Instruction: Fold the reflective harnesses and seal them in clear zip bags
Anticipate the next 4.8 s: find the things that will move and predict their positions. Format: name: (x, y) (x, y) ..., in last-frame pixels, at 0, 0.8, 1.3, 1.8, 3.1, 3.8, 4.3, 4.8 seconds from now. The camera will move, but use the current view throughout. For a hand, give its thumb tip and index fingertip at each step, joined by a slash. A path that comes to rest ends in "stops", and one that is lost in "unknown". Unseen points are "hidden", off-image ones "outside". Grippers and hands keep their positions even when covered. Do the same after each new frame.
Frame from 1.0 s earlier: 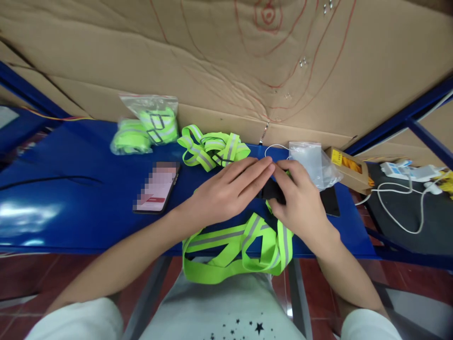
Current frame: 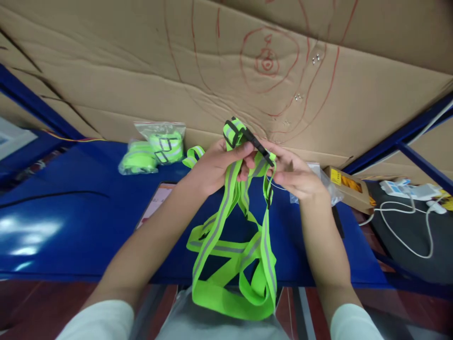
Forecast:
neon green reflective harness with black buckle: (239, 225) (245, 217) (244, 213) (239, 225) (251, 194) (262, 187) (263, 196) (267, 193)
left hand: (259, 144)/(250, 157) (279, 187)/(276, 158) (273, 171)/(262, 151) (275, 182)/(265, 161) (267, 158)/(272, 158) (273, 175)/(288, 181) (271, 171)/(289, 184) (263, 200)/(278, 182)
right hand: (265, 177)/(253, 140) (272, 157)/(276, 155) (279, 172)/(267, 138) (263, 183)/(267, 169) (287, 162)/(297, 115) (271, 162)/(267, 147) (277, 179)/(263, 154) (271, 184)/(263, 151)

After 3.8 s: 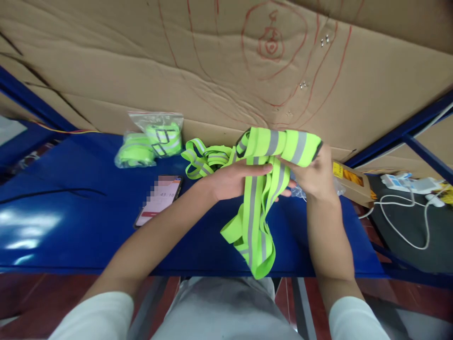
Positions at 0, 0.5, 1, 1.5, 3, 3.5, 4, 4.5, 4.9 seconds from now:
neon green reflective harness with black buckle: (265, 179) (267, 189) (271, 186) (266, 157) (151, 74) (154, 77) (255, 147) (267, 165) (264, 164)
left hand: (277, 166)/(292, 174) (277, 162)/(294, 177) (266, 193)/(281, 175) (261, 166)/(273, 146) (117, 60)/outside (133, 66)/outside (257, 156)/(262, 126) (268, 181)/(277, 140) (277, 174)/(287, 166)
right hand: (275, 154)/(270, 137) (280, 172)/(266, 145) (275, 176)/(266, 142) (281, 152)/(272, 126) (268, 186)/(262, 181) (254, 184)/(245, 166) (310, 159)/(292, 111) (269, 171)/(269, 141) (291, 159)/(273, 146)

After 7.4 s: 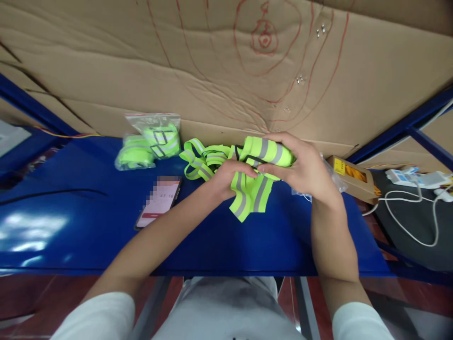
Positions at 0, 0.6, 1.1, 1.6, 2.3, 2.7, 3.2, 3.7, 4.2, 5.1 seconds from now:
neon green reflective harness with black buckle: (260, 168) (236, 141) (243, 149) (251, 145) (228, 161) (228, 183) (230, 189) (234, 191) (236, 190) (233, 186)
clear zip bag: (307, 173) (307, 173) (307, 173) (307, 173) (309, 174) (277, 180) (274, 188) (269, 186) (265, 187) (258, 178)
left hand: (261, 175)/(263, 164) (228, 121)/(247, 123) (245, 157)/(255, 119) (258, 156)/(260, 133) (239, 163)/(239, 152) (234, 181)/(234, 170) (238, 185)/(236, 175) (241, 187)/(239, 178) (246, 195)/(238, 179) (245, 188)/(236, 174)
right hand: (259, 167)/(261, 139) (245, 167)/(220, 148) (248, 151)/(254, 120) (251, 145)/(256, 124) (288, 163)/(298, 154) (282, 194)/(274, 187) (259, 200)/(257, 200) (258, 198)/(257, 199) (256, 193)/(258, 196) (249, 197)/(253, 197)

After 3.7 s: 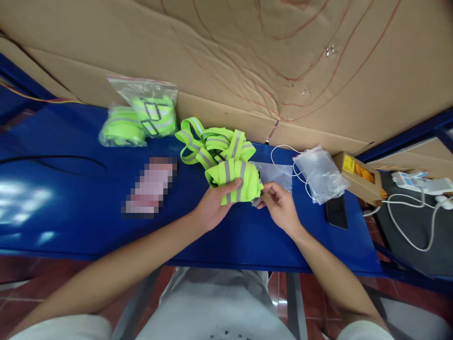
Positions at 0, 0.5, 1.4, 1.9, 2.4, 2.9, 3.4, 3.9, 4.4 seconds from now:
neon green reflective harness with black buckle: (236, 181) (239, 181) (234, 176) (226, 169) (240, 182) (247, 193) (247, 191) (248, 196) (248, 195)
clear zip bag: (273, 179) (270, 180) (262, 169) (259, 170) (259, 184) (263, 174) (255, 169) (256, 172) (264, 179)
left hand: (244, 178)/(242, 168) (249, 188)/(241, 169) (248, 180)/(239, 163) (239, 172)/(229, 156) (250, 192)/(244, 166) (250, 199)/(255, 184) (243, 193)/(255, 181) (242, 199)/(260, 190) (253, 202)/(255, 185)
right hand: (261, 191)/(260, 192) (260, 186)/(261, 189) (251, 189)/(255, 190) (238, 189)/(238, 196) (261, 177)/(260, 177) (266, 181)/(263, 180) (254, 186)/(259, 183) (253, 191)/(258, 186) (256, 184)/(262, 186)

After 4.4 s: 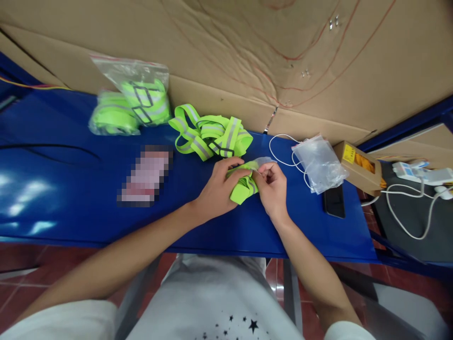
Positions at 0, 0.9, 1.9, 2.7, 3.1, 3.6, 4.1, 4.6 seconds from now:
neon green reflective harness with black buckle: (244, 183) (234, 173) (241, 176) (244, 191) (239, 183) (252, 193) (319, 207) (263, 213)
clear zip bag: (260, 167) (273, 182) (260, 165) (250, 150) (249, 146) (201, 75) (293, 141) (296, 160)
left hand: (249, 190)/(251, 173) (242, 167)/(236, 154) (234, 158)/(236, 159) (245, 166)/(249, 166) (242, 168)/(231, 148) (195, 88)/(165, 69) (293, 139)/(283, 128) (244, 213)/(254, 196)
right hand: (253, 172)/(259, 174) (239, 188)/(231, 184) (230, 188)/(236, 167) (243, 179)/(239, 177) (245, 175)/(242, 164) (254, 194)/(248, 181) (320, 201)/(315, 197) (254, 192)/(253, 198)

